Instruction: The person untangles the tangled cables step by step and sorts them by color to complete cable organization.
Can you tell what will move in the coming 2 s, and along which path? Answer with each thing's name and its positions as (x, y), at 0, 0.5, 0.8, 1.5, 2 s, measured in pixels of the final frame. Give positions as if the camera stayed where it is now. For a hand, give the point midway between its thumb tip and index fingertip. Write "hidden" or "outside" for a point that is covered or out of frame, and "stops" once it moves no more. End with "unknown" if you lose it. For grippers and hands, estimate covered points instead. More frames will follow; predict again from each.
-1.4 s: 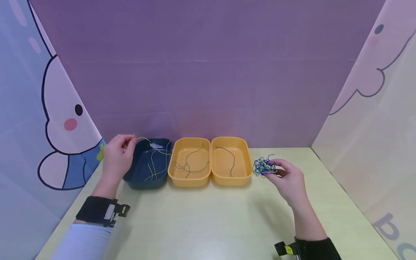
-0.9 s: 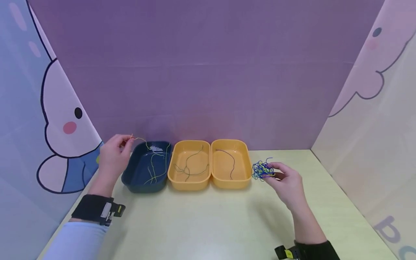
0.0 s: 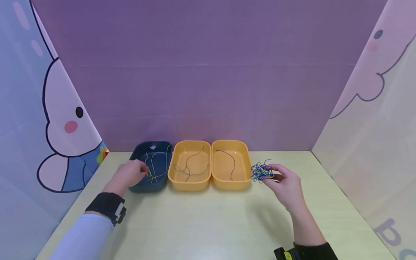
left hand: (149, 171) (151, 171) (157, 155) (172, 152) unknown

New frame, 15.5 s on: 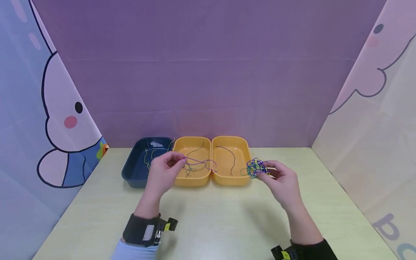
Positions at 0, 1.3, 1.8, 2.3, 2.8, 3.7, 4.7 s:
thin purple cable: hidden (206, 156) (214, 141) (226, 154) (232, 168) (229, 172) (229, 172)

